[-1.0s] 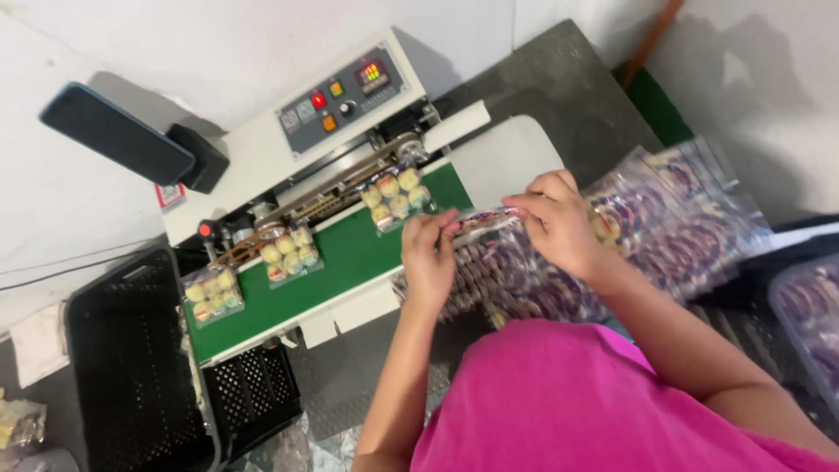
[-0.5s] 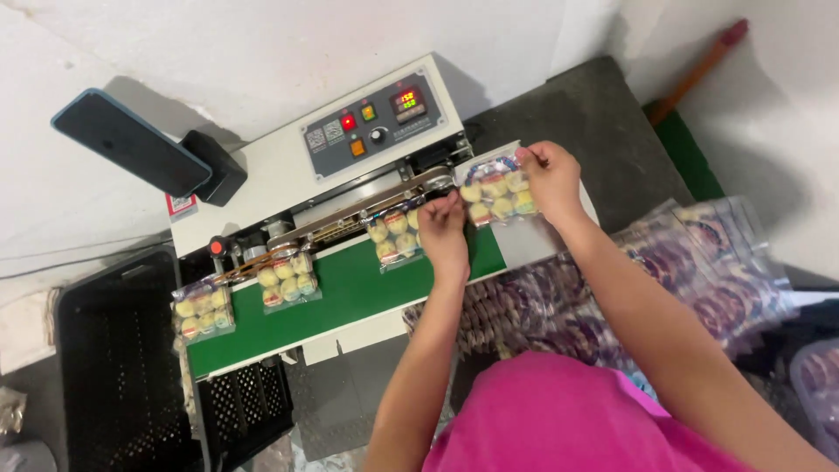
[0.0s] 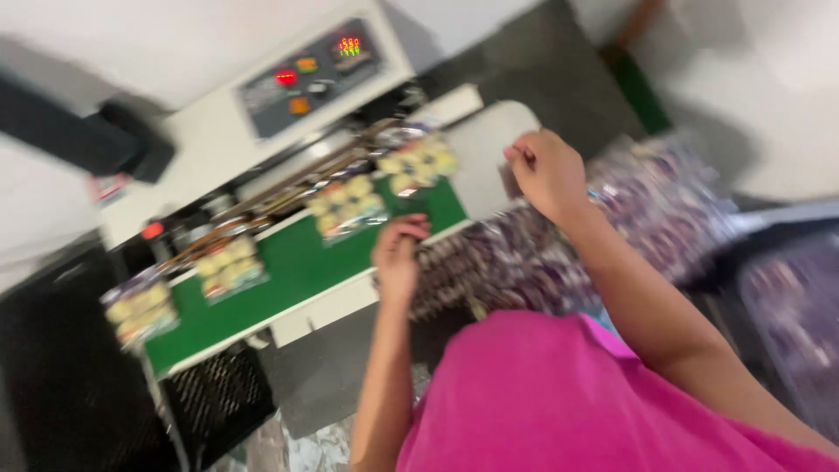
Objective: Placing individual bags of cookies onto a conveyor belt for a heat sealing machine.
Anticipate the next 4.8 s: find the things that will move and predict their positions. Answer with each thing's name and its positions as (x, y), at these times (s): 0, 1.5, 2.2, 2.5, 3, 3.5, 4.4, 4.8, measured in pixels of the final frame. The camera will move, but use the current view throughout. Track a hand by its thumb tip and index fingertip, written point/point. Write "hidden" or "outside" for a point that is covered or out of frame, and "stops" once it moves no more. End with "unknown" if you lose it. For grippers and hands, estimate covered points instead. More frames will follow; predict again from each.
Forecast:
clear bag of yellow cookies: (621, 199) (501, 248) (447, 134) (410, 154) (335, 198) stops
clear bag of yellow cookies: hidden (606, 207) (606, 207) (606, 207) (601, 215) (602, 210) (486, 212) (458, 168)
left hand: (411, 235)/(423, 236) (455, 238)/(458, 222) (409, 153)/(397, 158) (396, 227)/(402, 229) (375, 250)/(372, 249) (403, 251)/(404, 250) (447, 215)/(450, 198) (431, 175)/(425, 180)
right hand: (506, 152)/(518, 150) (514, 214)/(516, 203) (467, 106)/(470, 107) (429, 115)/(436, 117) (612, 219)/(631, 207) (622, 227)/(632, 227) (519, 196)/(507, 183) (488, 151)/(490, 148)

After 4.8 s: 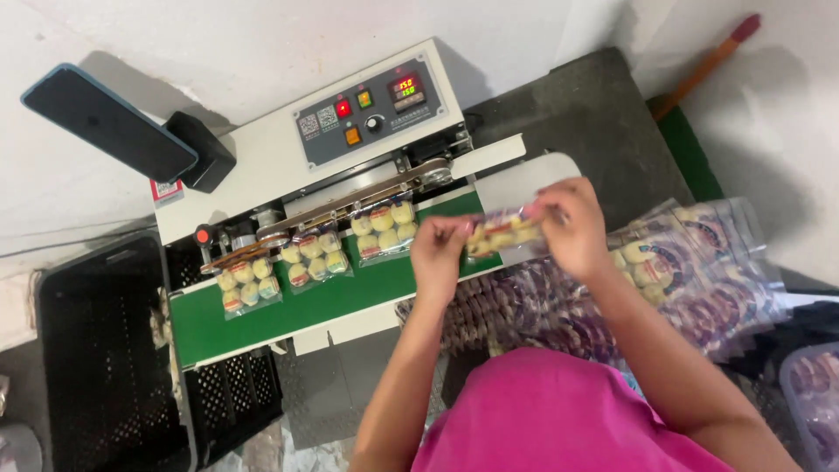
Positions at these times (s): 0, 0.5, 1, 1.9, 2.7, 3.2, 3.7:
clear bag of yellow cookies: (502, 231) (455, 199) (419, 254) stops
clear bag of yellow cookies: (652, 266) (652, 266) (645, 272) (596, 327) (494, 246) (491, 184) (456, 197)
left hand: (470, 221)/(464, 225) (420, 245)/(423, 249) (404, 264)/(407, 262) (544, 334)/(537, 303) (466, 251)/(462, 239) (446, 196)/(436, 202) (428, 254)/(420, 260)
right hand: (530, 205)/(533, 202) (474, 157)/(483, 159) (653, 275)/(684, 264) (651, 296)/(656, 301) (521, 235)/(520, 223) (512, 144)/(519, 147) (590, 192)/(601, 194)

